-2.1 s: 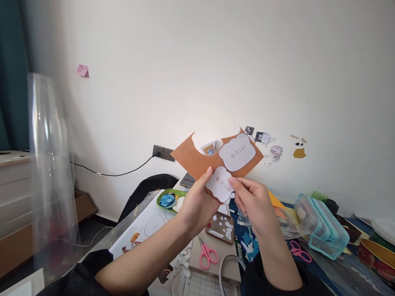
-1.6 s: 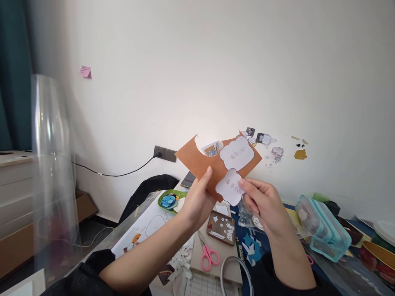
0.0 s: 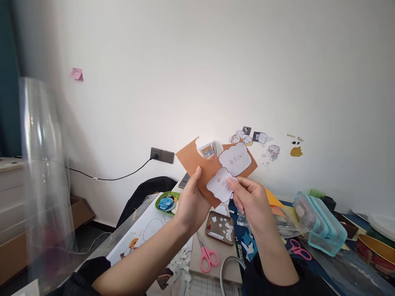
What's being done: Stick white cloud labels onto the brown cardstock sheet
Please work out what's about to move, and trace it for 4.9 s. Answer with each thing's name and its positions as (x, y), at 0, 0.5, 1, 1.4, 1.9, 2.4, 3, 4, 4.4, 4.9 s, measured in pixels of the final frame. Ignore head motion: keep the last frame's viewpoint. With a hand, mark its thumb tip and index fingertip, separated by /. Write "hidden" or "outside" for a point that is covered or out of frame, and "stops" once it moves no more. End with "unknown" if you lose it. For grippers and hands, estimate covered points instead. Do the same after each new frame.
brown cardstock sheet with a cloud label attached: (215, 168) (212, 165) (211, 165) (211, 165) (208, 166) (226, 179) (236, 204) (234, 195) (213, 222) (212, 232)
small white cloud label: (221, 184) (214, 186) (214, 187) (214, 186) (220, 185) (277, 149) (264, 150) (261, 157) (226, 222) (222, 226)
left hand: (203, 165)/(214, 157) (197, 165)/(206, 154) (196, 165)/(208, 155) (198, 165)/(212, 162) (203, 165)/(209, 159) (217, 170)/(219, 169) (225, 203)/(227, 180) (230, 191)/(222, 173) (212, 217)/(203, 202) (210, 221)/(210, 214)
right hand: (227, 177)/(236, 197) (222, 178)/(230, 198) (221, 178)/(229, 197) (221, 178)/(230, 198) (234, 174)/(238, 192) (257, 170)/(270, 151) (251, 178)/(258, 155) (254, 187)/(262, 162) (230, 208)/(229, 220) (228, 217)/(231, 233)

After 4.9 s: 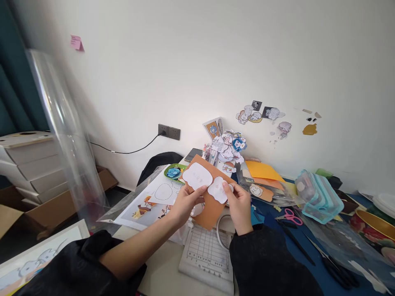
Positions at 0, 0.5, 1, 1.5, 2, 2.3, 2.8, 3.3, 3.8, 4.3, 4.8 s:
brown cardstock sheet with a cloud label attached: (209, 194) (206, 191) (206, 192) (206, 193) (206, 194) (205, 194) (205, 193) (206, 195) (200, 188) (204, 191) (196, 183)
small white cloud label: (219, 190) (218, 192) (218, 192) (218, 194) (218, 194) (217, 194) (218, 194) (219, 197) (212, 182) (216, 184) (240, 178)
left hand: (208, 185)/(209, 180) (208, 187)/(205, 183) (208, 189)/(204, 183) (207, 190)/(202, 183) (207, 190)/(203, 183) (206, 190)/(202, 182) (208, 190)/(203, 183) (209, 193)/(205, 187) (201, 182)/(198, 176) (201, 182)/(203, 181) (190, 177)/(192, 174)
right hand: (224, 183)/(227, 196) (221, 185)/(225, 197) (221, 185)/(224, 196) (220, 186)/(225, 198) (219, 186)/(224, 197) (222, 185)/(223, 197) (229, 181)/(227, 196) (227, 183)/(229, 202) (236, 182)/(230, 192) (221, 187)/(220, 195) (240, 183)/(238, 191)

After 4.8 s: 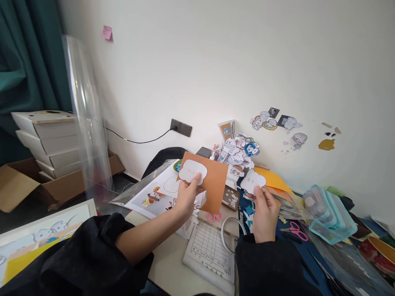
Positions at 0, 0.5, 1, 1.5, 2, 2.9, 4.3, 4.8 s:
brown cardstock sheet with a cloud label attached: (207, 180) (216, 189) (219, 190) (230, 189) (227, 190) (231, 189) (224, 190) (225, 191)
small white cloud label: (252, 183) (229, 185) (233, 184) (246, 184) (241, 185) (247, 185) (238, 191) (237, 189)
left hand: (203, 174)/(203, 171) (213, 182)/(215, 182) (214, 183)/(216, 181) (206, 151)/(208, 147) (244, 169)/(240, 171) (222, 155)/(225, 160) (227, 176)/(249, 179) (229, 177)/(251, 183)
right hand: (252, 187)/(249, 195) (233, 189)/(230, 198) (236, 189)/(232, 197) (249, 188)/(248, 199) (244, 190)/(244, 200) (249, 188)/(245, 195) (245, 192)/(245, 205) (245, 190)/(244, 203)

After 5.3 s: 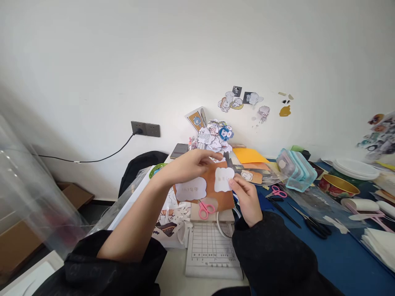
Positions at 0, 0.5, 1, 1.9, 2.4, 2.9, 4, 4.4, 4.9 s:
brown cardstock sheet with a cloud label attached: (209, 185) (217, 176) (222, 176) (222, 185) (219, 161) (223, 156) (240, 164) (239, 164) (236, 164)
small white cloud label: (224, 180) (233, 165) (236, 165) (236, 180) (245, 173) (227, 140) (237, 144) (238, 144) (235, 144)
left hand: (204, 171)/(225, 163) (224, 163)/(225, 164) (229, 161)/(228, 169) (223, 171)/(235, 176) (216, 152)/(220, 131) (215, 133)/(221, 122) (226, 138)/(232, 124) (226, 139)/(233, 125) (211, 129)/(226, 130)
right hand: (229, 180)/(229, 191) (234, 184)/(227, 172) (241, 180)/(228, 174) (244, 179)/(243, 183) (256, 170)/(252, 177) (241, 127)/(237, 143) (257, 129)/(249, 141) (257, 129)/(249, 140) (254, 129)/(248, 141)

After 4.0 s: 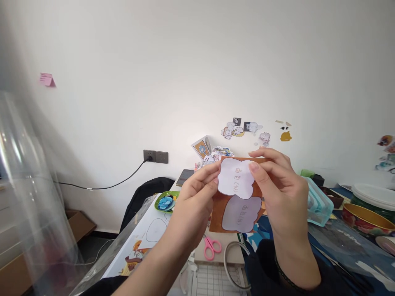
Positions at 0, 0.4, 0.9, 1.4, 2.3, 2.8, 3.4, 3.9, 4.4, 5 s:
brown cardstock sheet with a cloud label attached: (239, 197) (239, 197) (236, 197) (237, 196) (233, 200) (230, 200) (228, 204) (228, 205) (230, 195) (234, 182)
small white cloud label: (236, 178) (237, 178) (234, 178) (237, 178) (232, 182) (229, 182) (225, 186) (224, 190) (225, 192) (227, 189)
left hand: (225, 173)/(230, 161) (225, 174)/(231, 161) (213, 165)/(226, 164) (221, 171)/(228, 161) (224, 171)/(229, 165) (222, 171)/(230, 161) (219, 169)/(226, 170) (219, 170)/(225, 171) (220, 171)/(227, 171) (221, 174)/(229, 175)
right hand: (252, 165)/(246, 175) (252, 165)/(247, 174) (249, 165)/(246, 175) (251, 165)/(248, 174) (246, 168)/(245, 180) (243, 170)/(242, 182) (238, 173)/(238, 186) (237, 173)/(237, 187) (238, 173)/(238, 186) (235, 173)/(235, 179)

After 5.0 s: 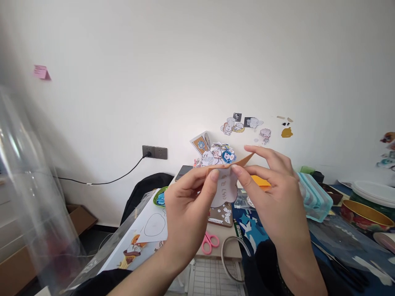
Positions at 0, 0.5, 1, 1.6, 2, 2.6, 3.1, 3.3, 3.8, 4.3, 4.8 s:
brown cardstock sheet with a cloud label attached: (231, 177) (232, 207) (231, 208) (233, 213) (234, 213) (232, 214) (230, 212) (229, 212) (228, 212) (234, 200) (218, 194)
small white cloud label: (224, 184) (225, 187) (223, 185) (227, 192) (229, 194) (227, 192) (225, 190) (225, 190) (227, 189) (239, 175) (223, 167)
left hand: (219, 169)/(227, 169) (221, 164)/(230, 163) (218, 165)/(227, 162) (224, 168)/(234, 175) (227, 173)/(236, 177) (228, 171)/(233, 173) (234, 176)/(233, 178) (235, 177)/(233, 176) (236, 179)/(233, 175) (234, 185)/(234, 166) (222, 179)/(222, 158)
right hand: (233, 168)/(233, 175) (248, 175)/(241, 169) (244, 175)/(241, 168) (248, 176)/(241, 179) (250, 174)/(249, 190) (246, 171)/(244, 182) (244, 173)/(244, 184) (241, 174)/(243, 182) (244, 173)/(244, 183) (257, 162)/(255, 169) (225, 188)/(219, 171)

